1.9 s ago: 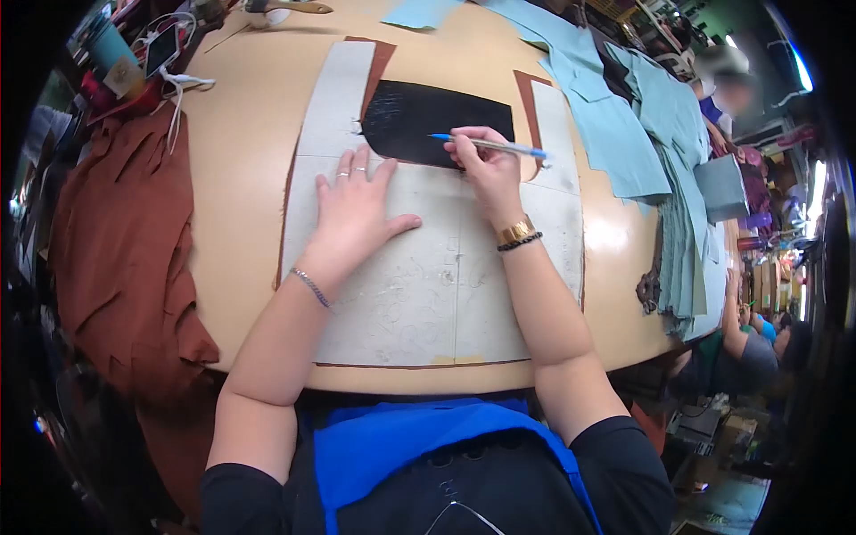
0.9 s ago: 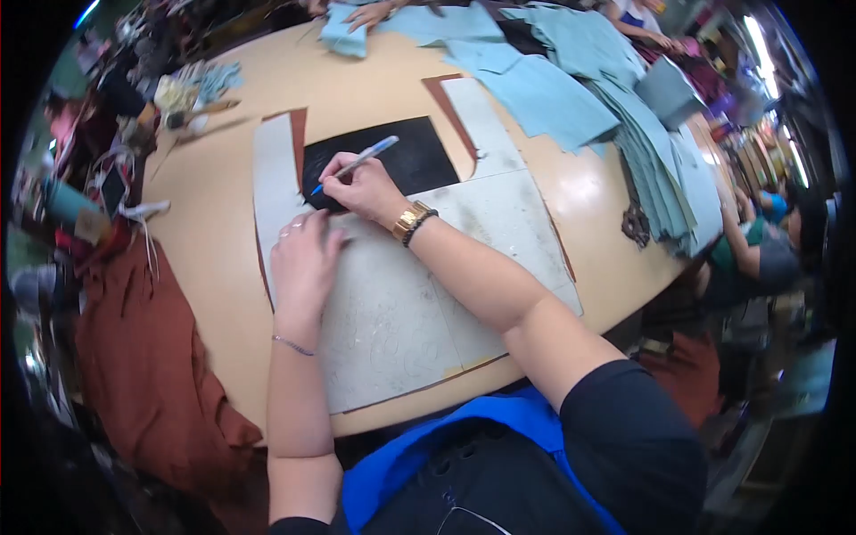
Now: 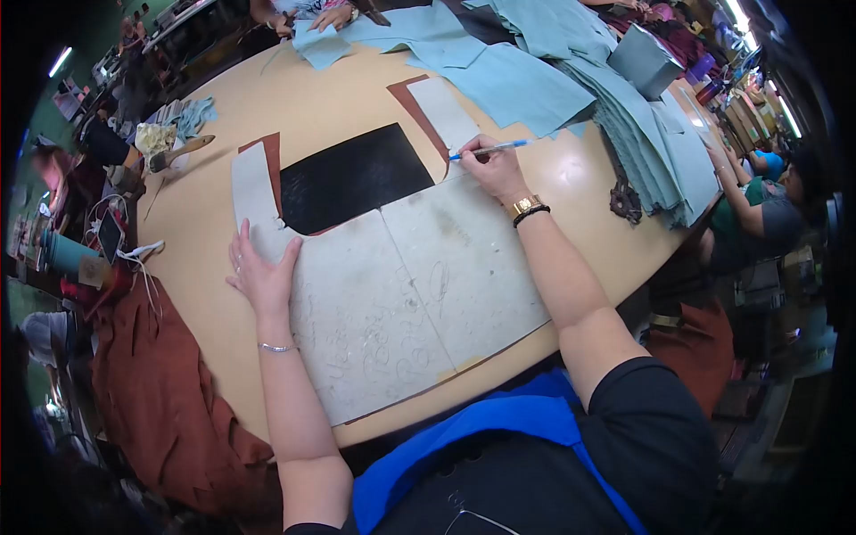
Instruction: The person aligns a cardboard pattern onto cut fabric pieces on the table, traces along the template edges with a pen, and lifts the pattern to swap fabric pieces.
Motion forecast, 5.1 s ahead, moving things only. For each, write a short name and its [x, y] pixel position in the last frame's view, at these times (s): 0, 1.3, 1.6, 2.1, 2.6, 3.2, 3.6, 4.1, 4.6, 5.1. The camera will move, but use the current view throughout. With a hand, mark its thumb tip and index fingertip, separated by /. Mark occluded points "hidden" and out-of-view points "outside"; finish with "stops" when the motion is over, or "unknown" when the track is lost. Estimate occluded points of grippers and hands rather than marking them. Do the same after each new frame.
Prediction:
blue ballpoint pen: [488, 150] [308, 198] [314, 191] [374, 166] [559, 232] [622, 235] [679, 200] [516, 209] [514, 195] [513, 194]
grey cardboard pattern: [408, 288] [399, 302] [396, 298] [395, 296] [412, 294] [455, 287] [642, 145] [582, 165] stops
rust-brown fabric piece: [273, 160] [273, 160] [273, 160] [273, 160] [273, 160] [273, 160] [407, 275] [242, 383] outside outside
left hand: [297, 243]/[244, 222] [216, 270]/[251, 275] [217, 267]/[252, 274] [217, 265]/[250, 270] [223, 252]/[242, 233] [254, 250]/[236, 235] [286, 281]/[253, 275] [142, 424]/[142, 408] outside [218, 517]/[198, 516]
right hand: [465, 153]/[464, 155] [287, 223]/[295, 220] [288, 215]/[296, 216] [352, 165]/[342, 165] [530, 225]/[532, 209] [584, 211]/[581, 189] [672, 173]/[700, 167] [491, 199]/[500, 164] stops

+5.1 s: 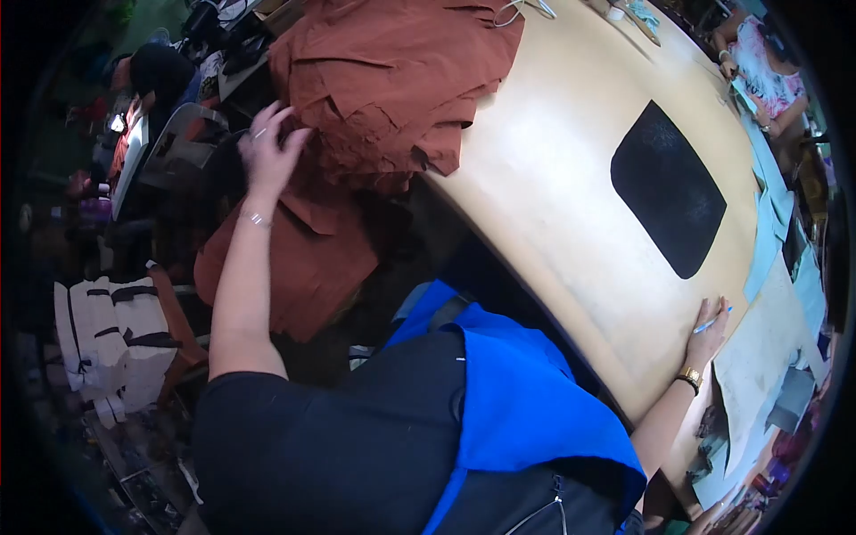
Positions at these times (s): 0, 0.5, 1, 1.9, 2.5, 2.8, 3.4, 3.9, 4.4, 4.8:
blue ballpoint pen: [710, 321] [698, 318] [599, 379] [646, 311] [688, 358] [729, 438] [754, 428] [818, 345] [685, 364] [674, 390]
rust-brown fabric piece: [395, 67] [372, 72] [447, 95] [495, 81] [599, 208] [658, 285] [654, 332] [791, 142] [678, 259] [673, 271]
left hand: [304, 132]/[291, 109] [477, 72]/[465, 69] [612, 69]/[603, 67] [569, 159]/[563, 147] [594, 283]/[604, 281] [603, 244]/[614, 245] [645, 213]/[648, 203] unknown
right hand: [708, 302]/[724, 299] [699, 302]/[705, 295] [522, 431]/[548, 425] [610, 301]/[627, 271] [682, 339]/[686, 327] [727, 419]/[730, 408] [753, 362]/[752, 351] unknown

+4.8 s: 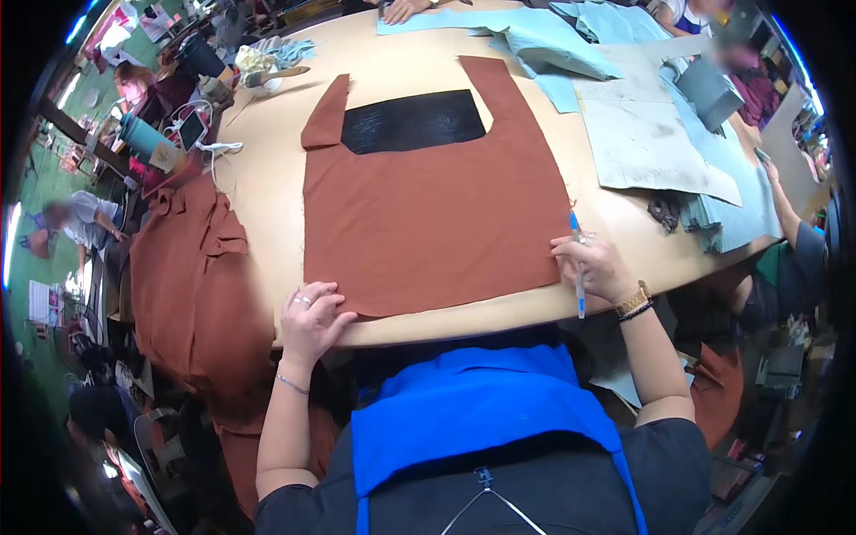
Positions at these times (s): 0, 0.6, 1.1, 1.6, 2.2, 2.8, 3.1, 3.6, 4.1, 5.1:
blue ballpoint pen: [578, 259] [416, 187] [576, 233] [495, 197] [207, 123] [127, 26] [423, 173] [436, 205] [630, 211] hidden
grey cardboard pattern: [642, 134] [642, 134] [642, 134] [642, 134] [642, 134] [642, 134] [642, 134] [642, 134] [642, 134] [658, 105]
left hand: [347, 312]/[338, 300] [426, 245]/[441, 248] [551, 254]/[539, 256] [463, 217]/[462, 213] [218, 143]/[225, 151] [153, 30]/[164, 23] [405, 195]/[398, 198] [413, 222]/[401, 216] [491, 278]/[487, 241] [478, 292]/[479, 260]
right hand: [569, 259]/[561, 255] [431, 250]/[398, 193] [250, 499]/[240, 480] [261, 530]/[247, 523] [296, 518]/[287, 516] [298, 509]/[293, 504] [321, 505]/[304, 499] [343, 499]/[346, 497] [614, 180]/[613, 171] [725, 120]/[728, 122]

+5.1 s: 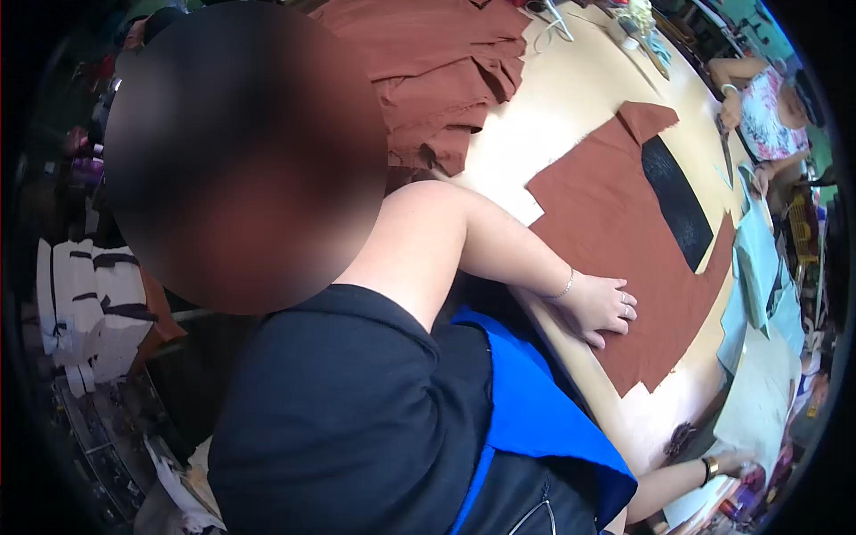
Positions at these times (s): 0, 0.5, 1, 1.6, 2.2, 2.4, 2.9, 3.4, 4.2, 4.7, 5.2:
blue ballpoint pen: hidden hidden hidden [734, 411] [678, 383] [676, 380] [680, 371] [680, 366] [683, 381] [687, 384] [693, 377]
grey cardboard pattern: [756, 399] [767, 433] [799, 363] [712, 309] [641, 285] [636, 283] [634, 276] [629, 272] [619, 268] stops
left hand: [598, 347]/[619, 331] [605, 348]/[625, 331] [638, 334]/[649, 327] [534, 102]/[585, 135] [592, 170]/[593, 145] [589, 166]/[589, 142] [595, 174]/[591, 139] [588, 170]/[584, 135] [582, 160]/[581, 133] [585, 165]/[581, 132] [605, 167]/[605, 136]

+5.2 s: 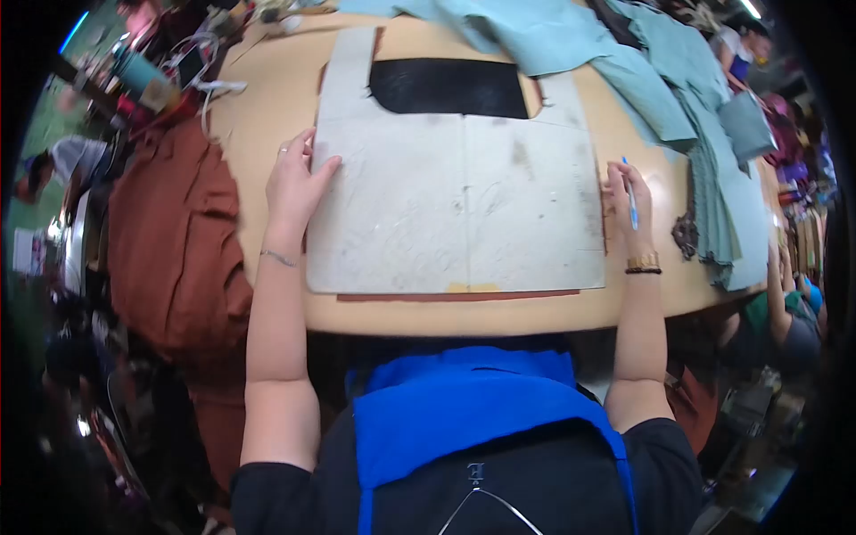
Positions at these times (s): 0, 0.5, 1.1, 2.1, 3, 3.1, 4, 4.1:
blue ballpoint pen: [630, 194] [637, 164] [510, 109] [408, 76] [554, 88] [588, 102] [593, 105] [561, 87]
left hand: [341, 158]/[317, 135] [441, 142]/[443, 112] [441, 146]/[440, 118] [418, 158]/[384, 117] [387, 139]/[374, 112] [389, 137]/[376, 113] [370, 129]/[338, 100] [370, 128]/[330, 96]
right hand: [611, 169]/[609, 166] [617, 142]/[614, 135] [479, 113]/[485, 115] [380, 88]/[384, 91] [526, 80]/[526, 83] [557, 94]/[557, 97] [564, 96]/[563, 97] [535, 78]/[533, 77]

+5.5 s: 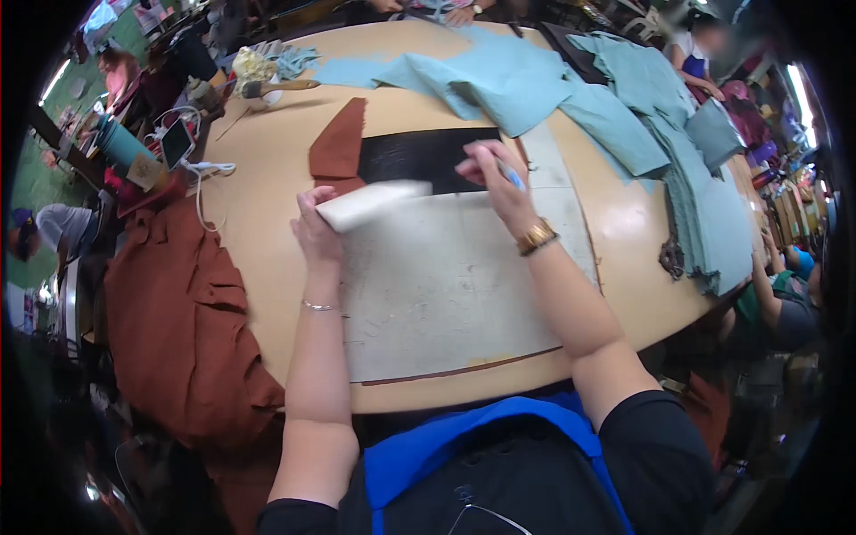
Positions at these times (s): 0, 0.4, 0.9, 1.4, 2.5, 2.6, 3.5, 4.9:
blue ballpoint pen: [508, 171] [603, 267] [693, 290] [712, 265] [581, 264] [581, 263] [516, 334] [669, 189]
grey cardboard pattern: [461, 278] [461, 272] [531, 254] [647, 189] [650, 201] stops
rust-brown fabric piece: [337, 150] [337, 150] [337, 150] [356, 304] outside outside outside hidden
rust-brown fabric piece: [181, 328] [181, 328] [181, 328] [181, 328] [175, 314] [171, 313] [363, 334] [479, 102]
left hand: [296, 196]/[332, 193] [321, 208]/[310, 192] [348, 231]/[305, 216] [224, 300]/[223, 293] [168, 381]/[164, 380] [159, 364]/[159, 363] [494, 371]/[488, 368] [285, 167]/[307, 141]
right hand: [480, 149]/[468, 152] [584, 263]/[593, 247] [677, 253]/[680, 237] [710, 249]/[732, 261] [564, 255]/[563, 239] [565, 253]/[564, 237] [504, 333]/[492, 318] [657, 171]/[651, 153]

